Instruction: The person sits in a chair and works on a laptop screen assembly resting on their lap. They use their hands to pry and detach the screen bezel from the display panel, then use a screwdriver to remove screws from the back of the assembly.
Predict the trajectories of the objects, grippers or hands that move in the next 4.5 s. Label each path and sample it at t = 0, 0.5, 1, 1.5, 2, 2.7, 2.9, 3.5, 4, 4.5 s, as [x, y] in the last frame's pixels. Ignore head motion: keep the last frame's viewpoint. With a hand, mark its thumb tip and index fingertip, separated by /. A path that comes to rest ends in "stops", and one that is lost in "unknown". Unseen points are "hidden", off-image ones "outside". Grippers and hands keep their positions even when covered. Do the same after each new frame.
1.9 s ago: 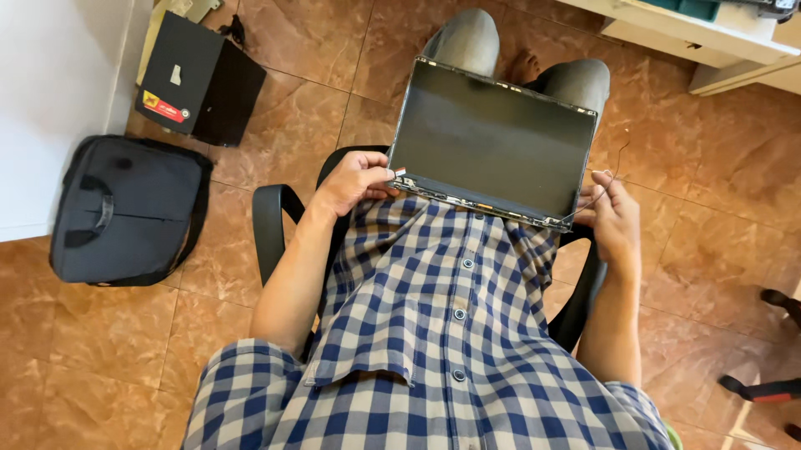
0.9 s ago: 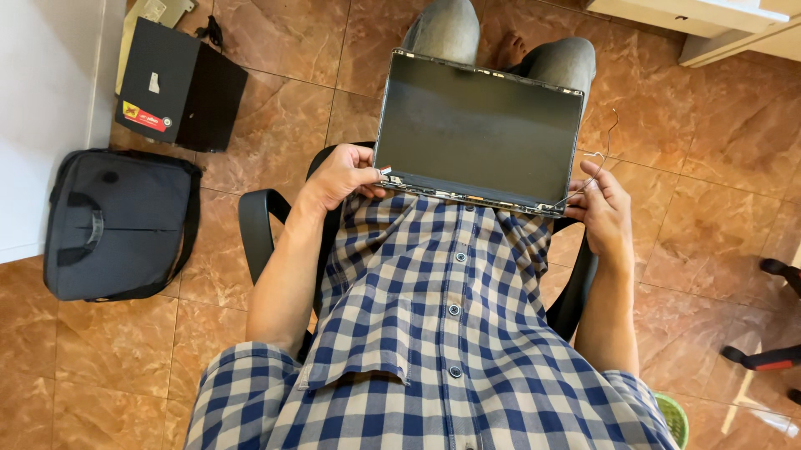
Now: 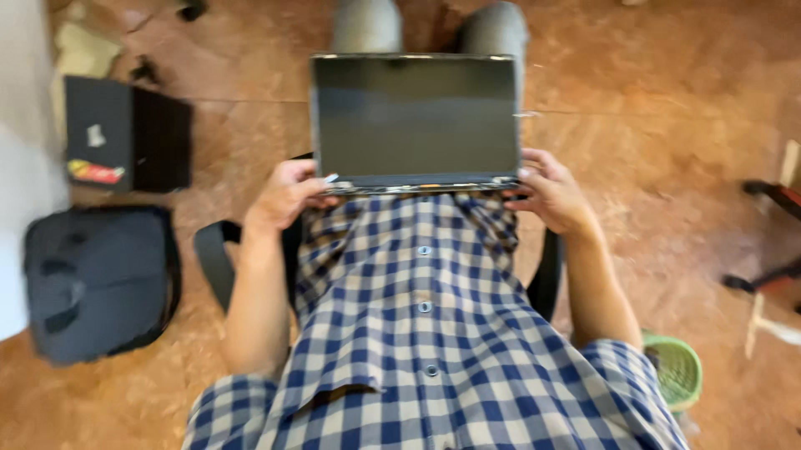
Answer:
laptop screen assembly: [417, 122] [419, 121] [419, 119] [420, 121] [421, 119] [429, 122] [428, 122] [429, 103] [432, 103] [425, 102]
left hand: [331, 184]/[333, 177] [334, 186]/[333, 185] [333, 185]/[333, 185] [332, 186]/[330, 192] [334, 185]/[331, 191] [344, 187]/[341, 191] [343, 187]/[339, 194] [344, 164]/[336, 173] stops
right hand: [522, 175]/[517, 153] [523, 175]/[520, 154] [524, 175]/[522, 154] [524, 176]/[520, 155] [536, 159]/[522, 150] [571, 148]/[535, 137] [563, 151]/[529, 138] [559, 150]/[544, 132] [370, 179]/[368, 173] [362, 170]/[364, 168]

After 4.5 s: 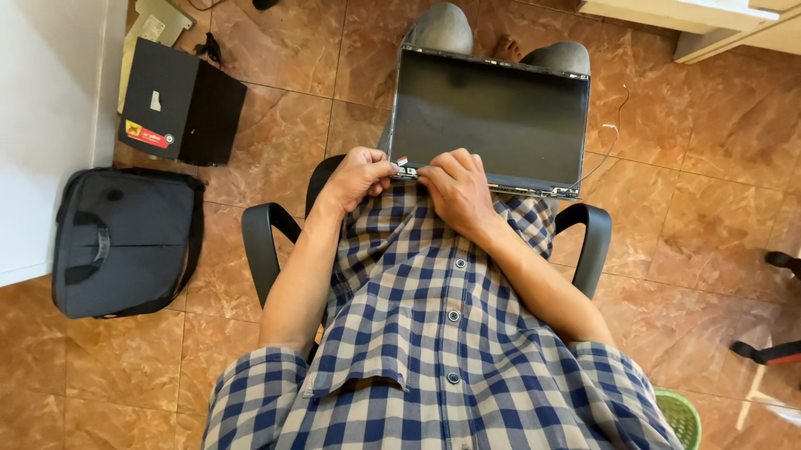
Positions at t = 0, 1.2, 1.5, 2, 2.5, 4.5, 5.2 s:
laptop screen assembly: [489, 120] [493, 120] [497, 117] [500, 113] [501, 113] [482, 97] [483, 102]
left hand: [397, 170]/[391, 176] [399, 173]/[391, 179] [404, 179]/[397, 183] [408, 177]/[399, 180] [406, 174]/[395, 181] [398, 154]/[383, 159] [401, 156]/[389, 161]
right hand: [419, 174]/[421, 173] [430, 185]/[430, 184] [416, 169]/[412, 157] [441, 152]/[436, 145] [468, 170]/[460, 165] [568, 32]/[546, 20] [457, 165]/[453, 161]

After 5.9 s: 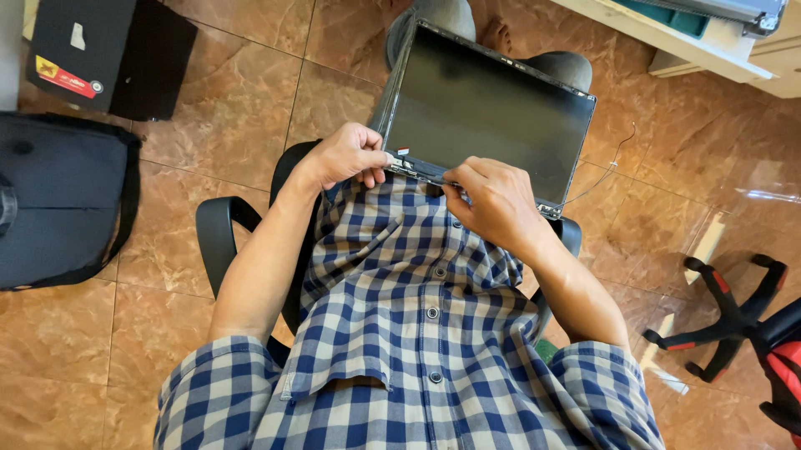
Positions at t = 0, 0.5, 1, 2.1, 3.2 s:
thin metal screwdriver: [441, 181] [417, 171] [412, 173] [421, 179] [434, 181]
right hand: [450, 183]/[450, 183] [431, 184]/[437, 182] [428, 186]/[429, 173] [438, 183]/[437, 165] [442, 189]/[440, 173]

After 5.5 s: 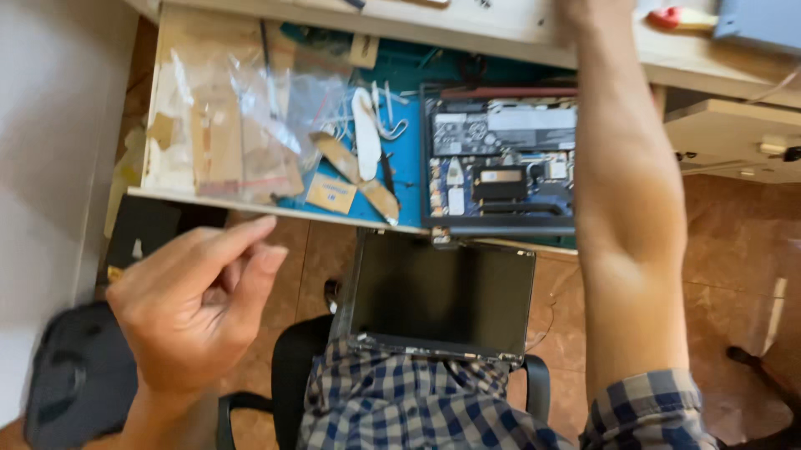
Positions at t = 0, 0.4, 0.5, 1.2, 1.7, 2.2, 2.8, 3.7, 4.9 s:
laptop screen assembly: [442, 297] [442, 297] [429, 300] [442, 298] [437, 301] [437, 305] [437, 308] stops
small metal hinge bracket: [363, 340] [363, 340] [363, 340] [363, 340] [365, 345] [361, 350] [362, 352] [360, 353] [343, 345]
left hand: [279, 241]/[280, 220] [311, 323]/[327, 323] [323, 334]/[336, 335] [359, 338]/[356, 342] [358, 341]/[354, 345] [352, 352]/[350, 347] [353, 355]/[355, 351] [351, 356]/[352, 352] [332, 350]/[338, 333]

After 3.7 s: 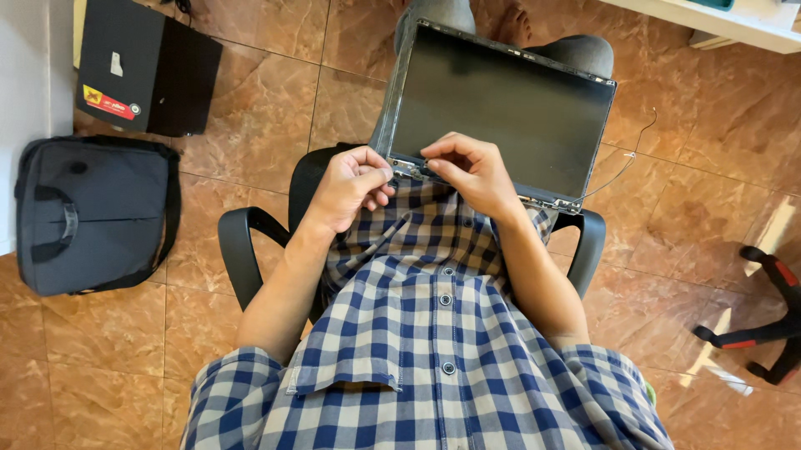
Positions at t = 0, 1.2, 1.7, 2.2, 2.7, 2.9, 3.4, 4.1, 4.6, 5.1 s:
small metal hinge bracket: [402, 169] [380, 160] [363, 156] [369, 157] [373, 155] [376, 158] [381, 157] [396, 175] [397, 179] [388, 171]
left hand: [390, 173]/[391, 170] [368, 164]/[374, 149] [352, 151]/[357, 143] [358, 151]/[361, 149] [362, 150]/[360, 148] [365, 153]/[362, 150] [367, 148]/[367, 150] [387, 169]/[385, 167] [386, 165]/[387, 169] [379, 161]/[380, 163]
right hand: [429, 161]/[423, 154] [451, 164]/[443, 159] [450, 166]/[441, 161] [463, 157]/[454, 150] [459, 158]/[451, 151] [461, 159]/[451, 151] [433, 167]/[425, 147] [414, 178]/[412, 169] [427, 179]/[418, 176] [453, 156]/[446, 150]

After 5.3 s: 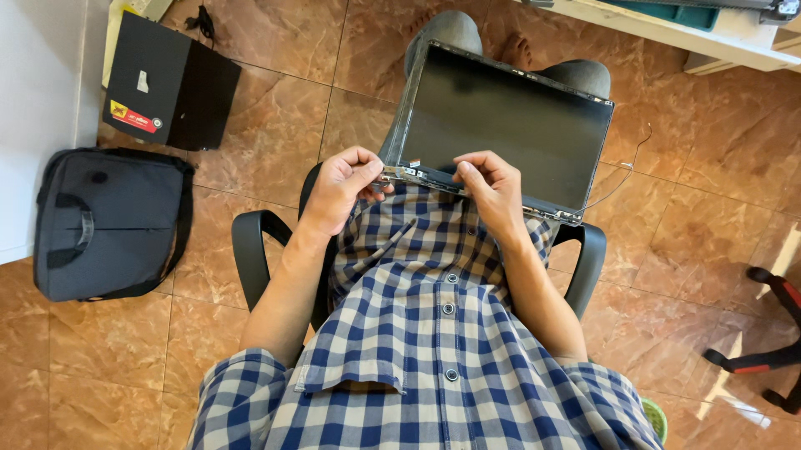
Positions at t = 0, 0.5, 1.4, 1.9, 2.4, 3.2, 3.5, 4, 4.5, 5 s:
small metal hinge bracket: [390, 174] [407, 183] [420, 202] [493, 156] [480, 159] [466, 166] [461, 167] [460, 169] [458, 170] [449, 173]
left hand: [381, 163]/[382, 167] [396, 181]/[396, 176] [418, 201]/[409, 194] [395, 170]/[395, 161] stops
right hand: [463, 165]/[455, 158] [437, 193]/[438, 170] [430, 207]/[432, 195] [500, 168]/[503, 164] [490, 172]/[493, 164] [476, 177]/[478, 169] [472, 179]/[474, 170] [472, 179]/[474, 171] [470, 180]/[471, 172] [462, 184]/[464, 174]

